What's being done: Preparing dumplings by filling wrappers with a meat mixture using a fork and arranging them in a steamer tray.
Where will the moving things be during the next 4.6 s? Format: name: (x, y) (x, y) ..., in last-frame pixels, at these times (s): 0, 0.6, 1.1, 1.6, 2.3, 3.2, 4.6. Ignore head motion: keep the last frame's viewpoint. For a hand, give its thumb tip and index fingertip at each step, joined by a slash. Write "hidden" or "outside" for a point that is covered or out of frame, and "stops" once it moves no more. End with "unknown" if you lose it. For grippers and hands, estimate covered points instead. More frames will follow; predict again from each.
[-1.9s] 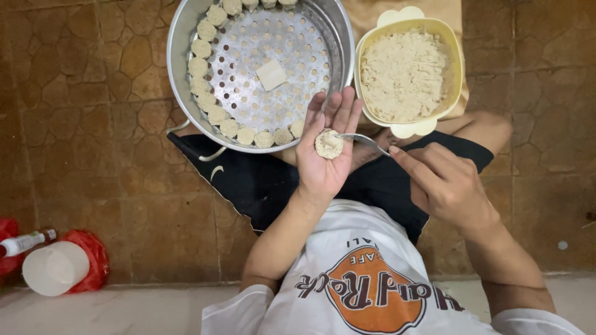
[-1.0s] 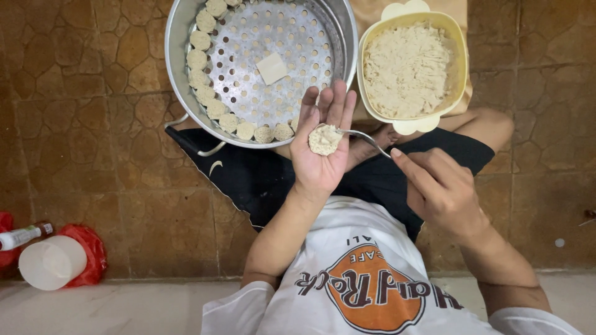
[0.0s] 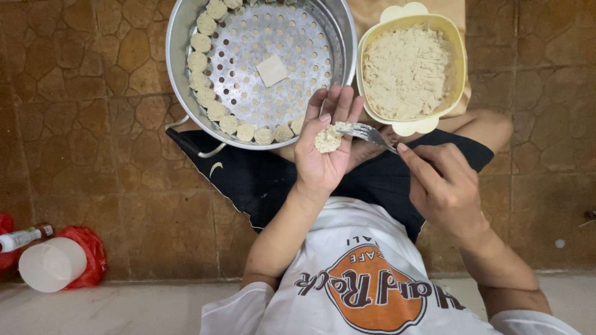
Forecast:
metal fork: (386, 143) (376, 146) (388, 148) (373, 147) (381, 152) (394, 142) (388, 156)
left hand: (327, 117)/(323, 92) (320, 113)/(321, 93) (326, 121)/(318, 94) (304, 118)/(322, 99) (322, 122)/(313, 98) (328, 124)/(329, 105) (327, 136)/(314, 103)
right hand: (418, 149)/(398, 142) (404, 150)/(388, 144) (414, 146)/(405, 142) (395, 156)/(389, 154) (400, 156)/(395, 153) (441, 152)/(420, 138) (426, 176)/(407, 158)

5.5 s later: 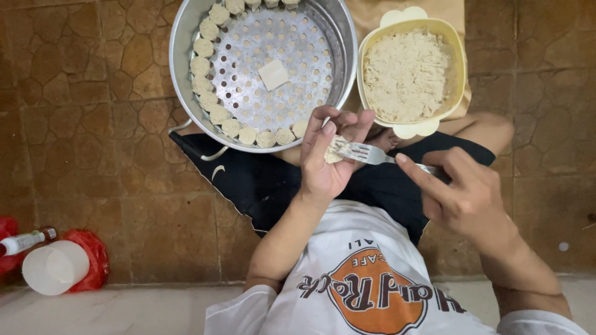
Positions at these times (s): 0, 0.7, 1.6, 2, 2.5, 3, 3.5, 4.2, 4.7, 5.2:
metal fork: (388, 159) (394, 159) (400, 152) (394, 158) (392, 159) (392, 157) (402, 157) (396, 159) (383, 158) (396, 157)
left hand: (333, 128)/(334, 112) (342, 128)/(344, 114) (324, 117)/(326, 95) (336, 126)/(337, 105) (343, 127)/(346, 109) (344, 127)/(351, 111) (331, 116)/(336, 98) (326, 118)/(328, 101) (332, 117)/(336, 99) (332, 128)/(340, 93)
right hand: (429, 177)/(402, 156) (434, 179)/(405, 158) (437, 168)/(410, 150) (432, 175)/(404, 156) (432, 178)/(400, 157) (431, 175)/(399, 156) (433, 179)/(410, 155) (438, 172)/(406, 156) (423, 175)/(390, 152) (433, 170)/(406, 156)

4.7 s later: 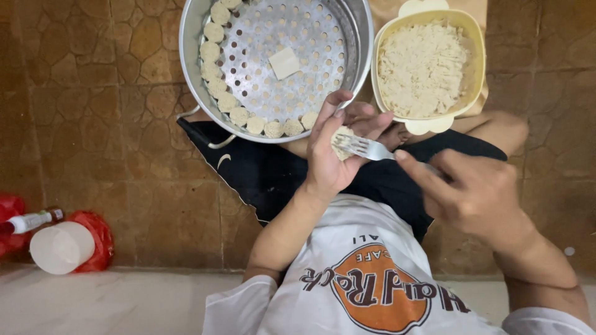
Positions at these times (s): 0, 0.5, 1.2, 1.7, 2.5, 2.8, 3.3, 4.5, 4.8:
metal fork: (392, 155) (406, 155) (396, 156) (395, 161) (407, 155) (409, 155) (408, 154) (387, 155) (405, 155)
left hand: (342, 112)/(347, 94) (341, 123)/(351, 88) (344, 120)/(344, 95) (338, 120)/(334, 93) (333, 107)/(337, 88) (338, 114)/(339, 92) (336, 117)/(336, 98) (346, 121)/(347, 100) (341, 124)/(343, 99)
right hand: (433, 173)/(400, 149) (444, 169)/(416, 154) (435, 174)/(404, 151) (436, 174)/(403, 156) (448, 170)/(417, 151) (449, 171)/(419, 152) (447, 171)/(419, 153) (426, 169)/(395, 150) (443, 170)/(414, 154)

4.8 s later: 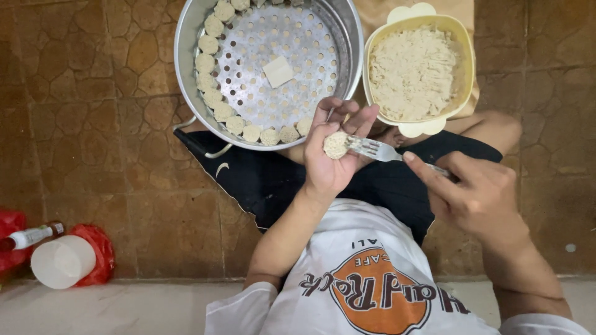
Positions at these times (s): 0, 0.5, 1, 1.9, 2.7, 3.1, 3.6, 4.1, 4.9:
metal fork: (399, 156) (390, 160) (386, 160) (406, 153) (404, 159) (397, 161) (388, 160) (394, 161) (394, 153)
left hand: (336, 127)/(337, 103) (339, 118)/(339, 101) (336, 122)/(333, 103) (333, 119)/(330, 104) (332, 119)/(327, 103) (332, 120)/(323, 100) (333, 119)/(322, 99) (335, 120)/(328, 100) (336, 117)/(330, 104)
right hand: (438, 171)/(408, 156) (427, 174)/(400, 157) (423, 174)/(394, 155) (439, 169)/(415, 152) (442, 173)/(413, 155) (436, 172)/(407, 156) (427, 174)/(397, 154) (432, 173)/(401, 157) (433, 169)/(402, 150)

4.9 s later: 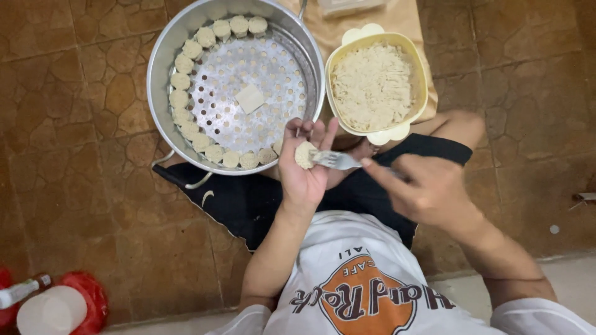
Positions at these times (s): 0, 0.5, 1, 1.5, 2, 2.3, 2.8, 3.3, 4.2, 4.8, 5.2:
metal fork: (359, 164) (356, 168) (346, 172) (358, 171) (365, 172) (377, 165) (370, 170) (350, 165) (358, 171) (361, 169) (360, 166)
right hand: (396, 174)/(365, 160) (394, 175)/(360, 162) (382, 184)/(353, 169) (398, 180)/(364, 166) (404, 185)/(371, 168) (413, 176)/(385, 163) (404, 185)/(377, 167) (387, 177)/(355, 160) (391, 178)/(364, 166) (399, 179)/(367, 164) (396, 178)/(365, 162)

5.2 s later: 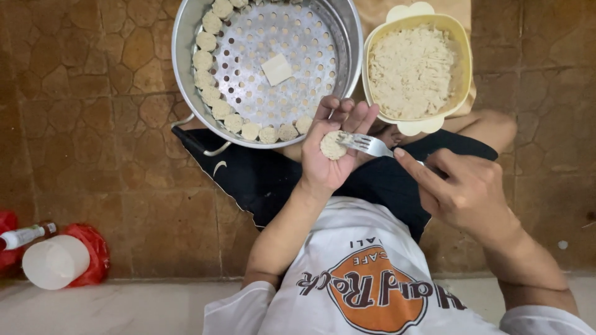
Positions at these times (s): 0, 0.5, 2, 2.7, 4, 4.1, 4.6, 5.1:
metal fork: (391, 154) (400, 152) (405, 155) (404, 157) (397, 162) (407, 156) (394, 147) (380, 154)
filled round dumpling: (333, 144) (340, 138) (333, 143) (336, 143) (345, 146) (338, 141) (333, 138) (338, 143)
left hand: (337, 123)/(335, 105) (336, 114)/(353, 94) (328, 126)/(326, 110) (337, 123)/(331, 97) (347, 128)/(350, 100) (336, 119)/(340, 96) (332, 112)/(338, 93) (338, 117)/(342, 100)
right hand: (428, 170)/(398, 150) (433, 162)/(409, 149) (436, 173)/(412, 154) (439, 173)/(412, 155) (428, 171)/(404, 158) (441, 169)/(413, 153) (426, 157)/(399, 143) (416, 169)/(388, 151)

